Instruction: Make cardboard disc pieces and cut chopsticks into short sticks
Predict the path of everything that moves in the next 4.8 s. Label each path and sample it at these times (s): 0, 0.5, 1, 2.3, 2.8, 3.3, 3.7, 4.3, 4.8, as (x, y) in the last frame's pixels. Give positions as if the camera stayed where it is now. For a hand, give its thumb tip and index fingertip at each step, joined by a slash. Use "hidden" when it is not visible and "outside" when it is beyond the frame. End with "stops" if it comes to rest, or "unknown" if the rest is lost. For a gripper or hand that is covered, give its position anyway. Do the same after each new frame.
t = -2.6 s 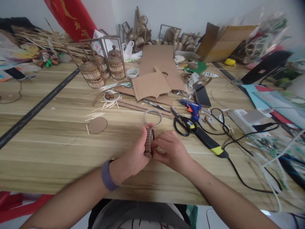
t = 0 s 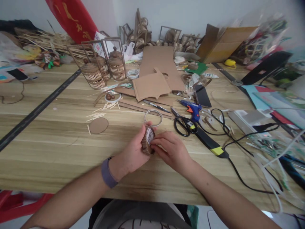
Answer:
round cardboard lid with ribbed rim: (148, 141) (148, 140) (148, 141) (151, 142) (147, 141) (150, 146) (150, 146) (150, 145) (152, 147)
white printed paper label: (150, 135) (150, 135) (149, 135) (153, 134) (149, 135) (150, 135) (152, 136) (154, 136) (155, 144)
left hand: (145, 124)/(152, 124) (145, 123)/(152, 124) (145, 124)/(151, 125) (154, 129)/(156, 127) (149, 126)/(153, 124) (156, 130)/(161, 131) (158, 131)/(161, 131) (155, 129)/(158, 130) (155, 129)/(162, 134)
right hand: (152, 145)/(151, 145) (153, 144)/(149, 145) (153, 144)/(149, 145) (156, 145)/(156, 149) (156, 142)/(151, 142) (152, 147)/(154, 153) (154, 145)/(155, 153) (155, 142)/(157, 149) (148, 152)/(158, 146)

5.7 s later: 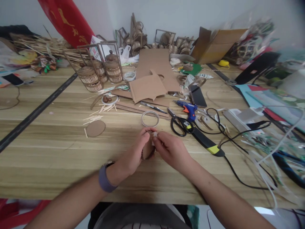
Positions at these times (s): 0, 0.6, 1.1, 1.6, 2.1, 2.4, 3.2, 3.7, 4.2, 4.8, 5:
round cardboard lid with ribbed rim: (148, 146) (148, 145) (143, 142) (146, 144) (148, 147) (148, 145) (138, 134) (131, 129) (141, 132) stops
white printed paper label: (155, 135) (157, 139) (150, 141) hidden hidden hidden (152, 152) (153, 148) (165, 142) stops
left hand: (149, 132)/(155, 132) (146, 131)/(153, 130) (141, 127)/(147, 127) (142, 129)/(149, 129) (145, 133)/(152, 133) (145, 133)/(152, 133) (136, 127)/(140, 123) (127, 118)/(131, 117) (137, 120)/(138, 121) (145, 129)/(141, 124) (145, 129)/(140, 125)
right hand: (154, 139)/(157, 148) (157, 138)/(152, 130) (153, 139)/(150, 138) (153, 140)/(157, 148) (151, 141)/(159, 153) (151, 140)/(162, 152) (149, 138)/(155, 153) (148, 147)/(151, 142) (151, 138)/(156, 144) (150, 142)/(152, 139) (153, 140)/(152, 139)

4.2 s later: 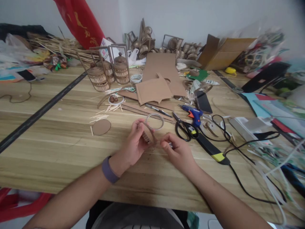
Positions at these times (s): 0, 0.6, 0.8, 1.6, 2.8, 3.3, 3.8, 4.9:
round cardboard lid with ribbed rim: (147, 134) (148, 135) (148, 134) hidden (130, 122) stops
white printed paper label: (171, 145) (168, 145) (169, 147) (166, 144) (156, 141) (154, 138) hidden hidden
left hand: (144, 122)/(144, 122) (151, 131)/(147, 126) (152, 131)/(146, 127) unknown
right hand: (157, 141)/(161, 146) (155, 144)/(157, 142) (158, 143)/(157, 142) (159, 143)/(155, 134) (160, 138)/(158, 141) (156, 141)/(150, 136) (184, 145)/(184, 154) outside

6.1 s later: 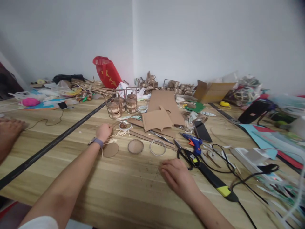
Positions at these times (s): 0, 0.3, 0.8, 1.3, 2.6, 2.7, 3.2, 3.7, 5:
thin roll of white tape: (158, 148) (158, 148) (158, 148) (158, 148) (162, 153) (165, 155) (186, 149) (160, 187) (160, 185)
long narrow cardboard strip: (113, 125) (107, 108) (194, 171) (191, 191) (192, 180) stops
left hand: (112, 127)/(112, 130) (107, 119)/(106, 120) (151, 162)/(146, 169) (144, 168)/(141, 174) (150, 162)/(150, 166) (151, 164)/(152, 169) (154, 184)/(154, 182) (151, 194)/(158, 181) (146, 202)/(149, 181)
right hand: (164, 169)/(160, 170) (165, 169)/(160, 168) (159, 180)/(153, 172) (157, 179)/(156, 178) (159, 163)/(158, 163) (161, 161)/(159, 159) (188, 147)/(188, 148) (146, 170)/(151, 173) (148, 171)/(149, 174)

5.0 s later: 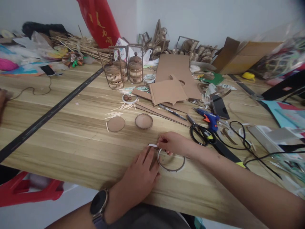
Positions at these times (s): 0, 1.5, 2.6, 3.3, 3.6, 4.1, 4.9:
thin roll of white tape: (171, 159) (171, 160) (171, 161) (182, 163) (196, 167) stops
left hand: (158, 173)/(160, 156) (160, 174)/(161, 156) (153, 144)/(153, 150) (154, 145)/(151, 151) (154, 146)/(154, 150) (155, 147)/(159, 149) (156, 150)/(162, 148)
right hand: (158, 146)/(160, 149) (160, 146)/(160, 149) (160, 146)/(159, 150) (168, 145)/(168, 152) (176, 148)/(183, 154) (178, 150)/(183, 153) (178, 151)/(183, 153)

